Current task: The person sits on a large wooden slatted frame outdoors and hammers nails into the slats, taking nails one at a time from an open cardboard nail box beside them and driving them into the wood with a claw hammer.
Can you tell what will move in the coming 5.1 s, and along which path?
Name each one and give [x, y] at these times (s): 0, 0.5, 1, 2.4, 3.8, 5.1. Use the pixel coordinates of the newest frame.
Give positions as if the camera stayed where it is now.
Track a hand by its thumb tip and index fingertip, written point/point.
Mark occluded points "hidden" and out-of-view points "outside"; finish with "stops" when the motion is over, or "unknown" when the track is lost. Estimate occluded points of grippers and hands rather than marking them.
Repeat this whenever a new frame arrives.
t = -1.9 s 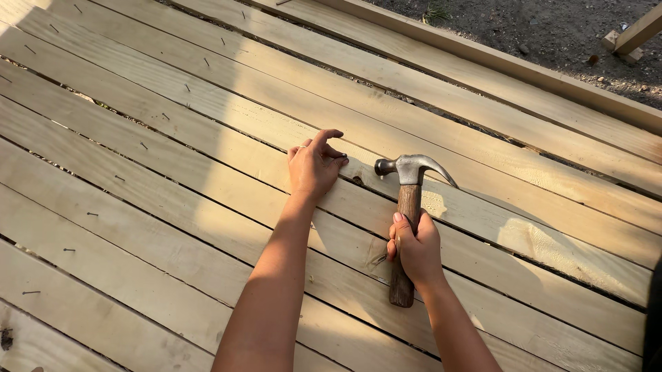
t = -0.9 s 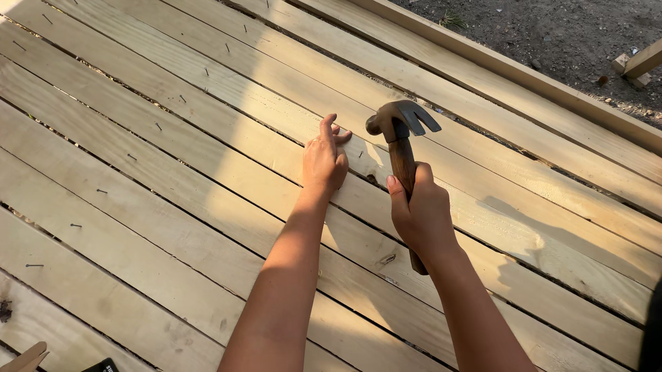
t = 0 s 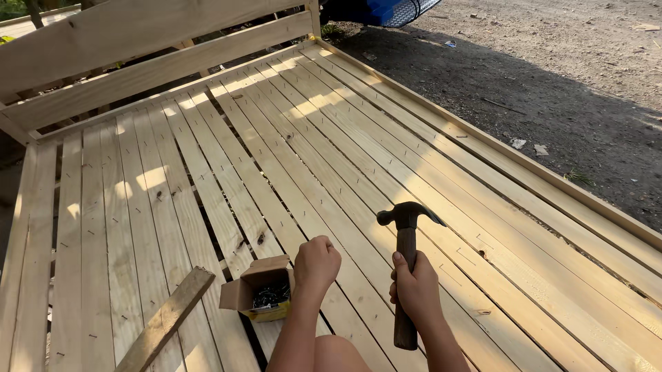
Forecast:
claw hammer with wooden handle: [407, 258] [341, 264] [350, 243] [489, 218] [475, 140] [538, 286]
small steel nail: hidden hidden hidden hidden [404, 163] [484, 237]
left hand: [325, 251]/[330, 255] [289, 279]/[288, 267] [288, 272]/[283, 263] [377, 174]/[371, 168] [408, 170]/[407, 165] [477, 244]/[476, 242]
right hand: [396, 253]/[398, 265] [330, 265]/[335, 272] [339, 242]/[345, 251] [472, 217]/[479, 231] [459, 141]/[469, 149] [530, 284]/[524, 288]

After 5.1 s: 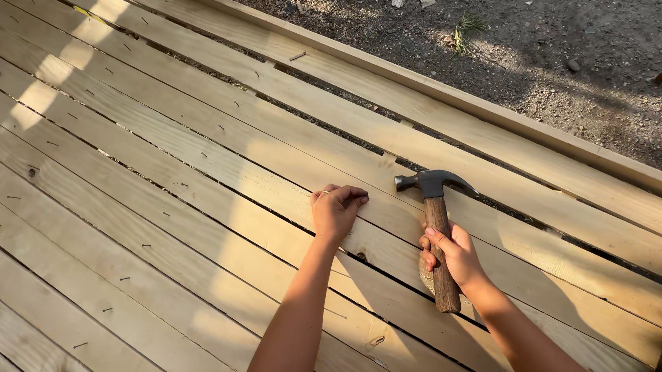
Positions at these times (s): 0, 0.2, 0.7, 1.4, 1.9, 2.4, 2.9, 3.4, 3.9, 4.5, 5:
claw hammer with wooden handle: [438, 225] [436, 228] [435, 227] [416, 231] [428, 228] [409, 228] [292, 270] [300, 268] [403, 216] [425, 211] [432, 198]
open cardboard nail box: outside outside outside outside outside outside outside outside [261, 216] [265, 221] [265, 221]
left hand: [365, 199]/[363, 196] [362, 200]/[363, 198] [362, 199]/[362, 197] [367, 205]/[355, 170] [345, 205]/[336, 161] [339, 196]/[335, 158] [205, 339]/[178, 335] outside [265, 208]/[257, 216] [256, 199]/[258, 195] [355, 160]/[352, 160]
right hand: [429, 229]/[425, 229] [427, 234]/[424, 233] [423, 233]/[422, 232] [409, 250]/[423, 244] [414, 245]/[427, 232] [399, 240]/[415, 237] [282, 291]/[293, 279] [290, 290]/[303, 280] [388, 227]/[395, 225] [410, 217]/[414, 217] [418, 202]/[426, 209]

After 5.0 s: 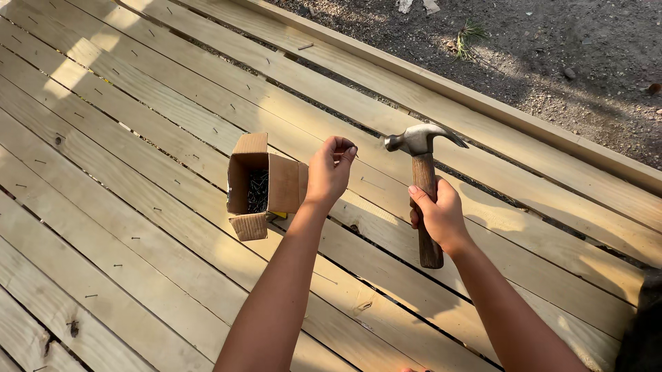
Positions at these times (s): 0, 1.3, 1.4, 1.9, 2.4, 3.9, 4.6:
claw hammer with wooden handle: [425, 184] [428, 176] [427, 176] [424, 178] [425, 176] [391, 187] [401, 195]
small steel nail: [353, 148] [356, 165] [357, 166] [373, 164] [379, 163] hidden hidden
left hand: [355, 145]/[352, 146] [347, 172]/[349, 168] [357, 169]/[357, 167] [371, 162]/[370, 162] [376, 165]/[371, 149] [258, 198]/[265, 188] [253, 183]/[257, 176]
right hand: [412, 187]/[419, 195] [420, 179]/[418, 182] [416, 181]/[417, 184] [413, 184]/[416, 186] [412, 183]/[415, 183] [379, 192]/[387, 198] [387, 199]/[394, 204]

